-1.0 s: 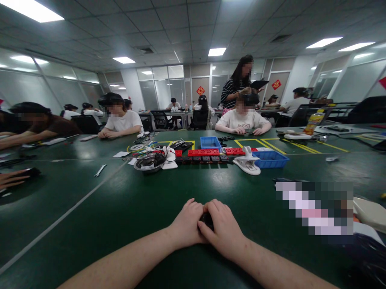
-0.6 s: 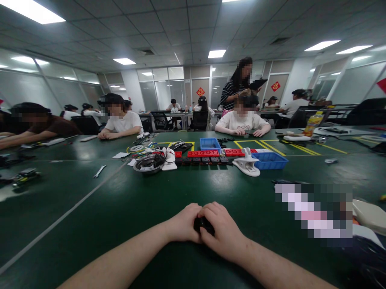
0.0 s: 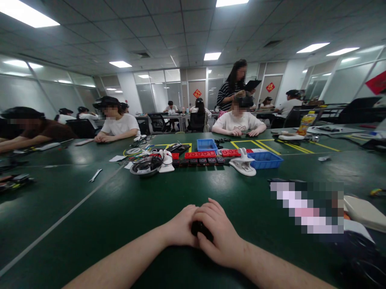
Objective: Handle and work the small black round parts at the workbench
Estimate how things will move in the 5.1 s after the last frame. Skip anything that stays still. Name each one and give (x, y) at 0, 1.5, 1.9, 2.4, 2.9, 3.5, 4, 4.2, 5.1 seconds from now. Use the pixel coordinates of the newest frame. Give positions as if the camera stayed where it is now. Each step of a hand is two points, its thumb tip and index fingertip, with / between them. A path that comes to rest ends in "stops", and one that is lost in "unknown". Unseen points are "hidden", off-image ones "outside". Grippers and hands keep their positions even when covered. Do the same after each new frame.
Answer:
left hand: (204, 245)/(213, 220) (204, 244)/(212, 222) (209, 242)/(209, 217) (203, 242)/(206, 225) (204, 246)/(214, 226) (208, 241)/(207, 219) (204, 239)/(207, 224) (202, 245)/(210, 228) (209, 241)/(207, 219)
right hand: (202, 236)/(192, 225) (200, 239)/(194, 231) (195, 227)/(200, 218) (202, 229)/(198, 225) (202, 244)/(193, 241) (197, 226)/(202, 219) (205, 233)/(198, 229) (204, 245)/(199, 250) (197, 227)/(201, 220)

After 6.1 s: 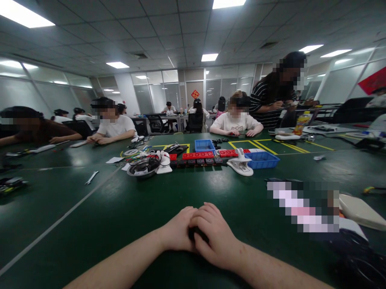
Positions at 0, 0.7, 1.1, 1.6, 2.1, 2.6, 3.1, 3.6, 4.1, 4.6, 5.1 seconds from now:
small black round part: (198, 234) (199, 227) (194, 232) (200, 229) (200, 224) (195, 230) (199, 232) (201, 225) (195, 231) (200, 226) (201, 225)
left hand: (204, 248)/(210, 227) (203, 240)/(201, 226) (201, 248)/(204, 234) (205, 255)/(206, 221) (205, 240)/(202, 222) (200, 245)/(200, 234) (206, 255)/(208, 225) (206, 242)/(204, 224) (199, 246)/(201, 232) (207, 254)/(209, 217) (205, 241)/(202, 222)
right hand: (199, 235)/(191, 234) (199, 227)/(198, 223) (204, 249)/(196, 250) (194, 234)/(195, 225) (195, 227)/(200, 221) (204, 241)/(195, 241) (190, 241)/(193, 228) (195, 226)/(200, 222) (203, 244)/(194, 244) (193, 230)/(198, 221) (195, 226)/(199, 222)

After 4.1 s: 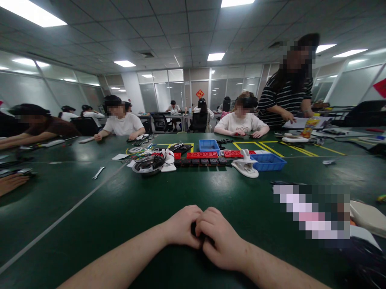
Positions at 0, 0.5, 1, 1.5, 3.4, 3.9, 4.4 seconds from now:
small black round part: (199, 230) (205, 226) (205, 224) (201, 230) (203, 229) (204, 224) (202, 230)
left hand: (202, 245)/(205, 231) (210, 253)/(213, 217) (209, 240)/(205, 221) (203, 244)/(203, 231) (210, 253)/(210, 222) (209, 241)/(209, 220) (204, 244)/(209, 228)
right hand: (207, 243)/(198, 243) (197, 229)/(202, 220) (199, 225)/(204, 221) (208, 241)/(199, 236) (195, 235)/(200, 224) (199, 226)/(204, 220) (206, 238)/(198, 232)

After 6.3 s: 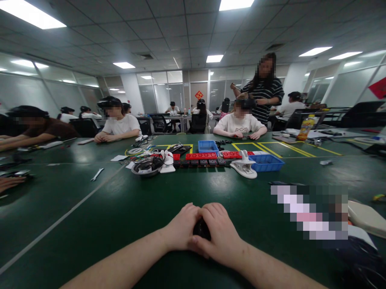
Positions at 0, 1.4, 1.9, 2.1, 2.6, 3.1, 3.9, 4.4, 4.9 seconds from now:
right hand: (192, 238)/(198, 224) (195, 233)/(199, 220) (201, 227)/(201, 222) (204, 234)/(196, 227) (197, 234)/(196, 227) (199, 225)/(204, 223) (200, 241)/(193, 231) (197, 229)/(202, 224) (208, 243)/(196, 238)

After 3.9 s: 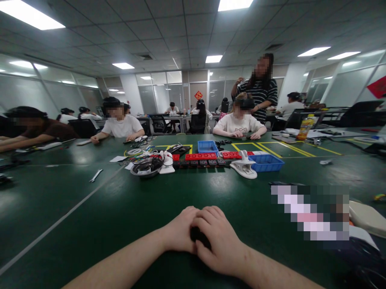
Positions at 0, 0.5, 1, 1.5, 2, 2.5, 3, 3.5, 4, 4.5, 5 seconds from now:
small black round part: (200, 235) (203, 227) (199, 233) (202, 228) (202, 226) (199, 233) (201, 228) (202, 228) (200, 232) (202, 234) (204, 227)
left hand: (204, 251)/(209, 228) (208, 246)/(205, 226) (201, 249)/(207, 234) (208, 251)/(208, 218) (208, 243)/(207, 223) (201, 244)/(206, 233) (208, 254)/(206, 220) (207, 246)/(206, 224) (201, 245)/(207, 229) (204, 250)/(211, 219) (210, 247)/(207, 222)
right hand: (200, 243)/(193, 233) (197, 231)/(203, 226) (208, 246)/(196, 240) (195, 235)/(199, 220) (198, 230)/(202, 223) (207, 245)/(195, 243) (194, 235)/(197, 221) (198, 232)/(201, 224) (204, 240)/(195, 235) (200, 241)/(192, 229) (198, 228)/(201, 223)

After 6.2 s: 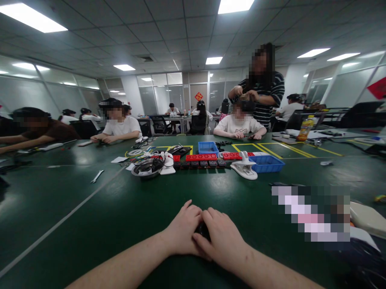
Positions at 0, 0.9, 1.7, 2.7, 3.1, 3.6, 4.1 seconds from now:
small black round part: (203, 230) (198, 236) (202, 231) (202, 236) (201, 229) (197, 232) (202, 232)
right hand: (197, 236)/(200, 226) (202, 252)/(201, 257) (199, 234)/(201, 229) (189, 252)/(196, 226) (196, 233)/(202, 225) (206, 244)/(197, 244) (198, 238)/(196, 225)

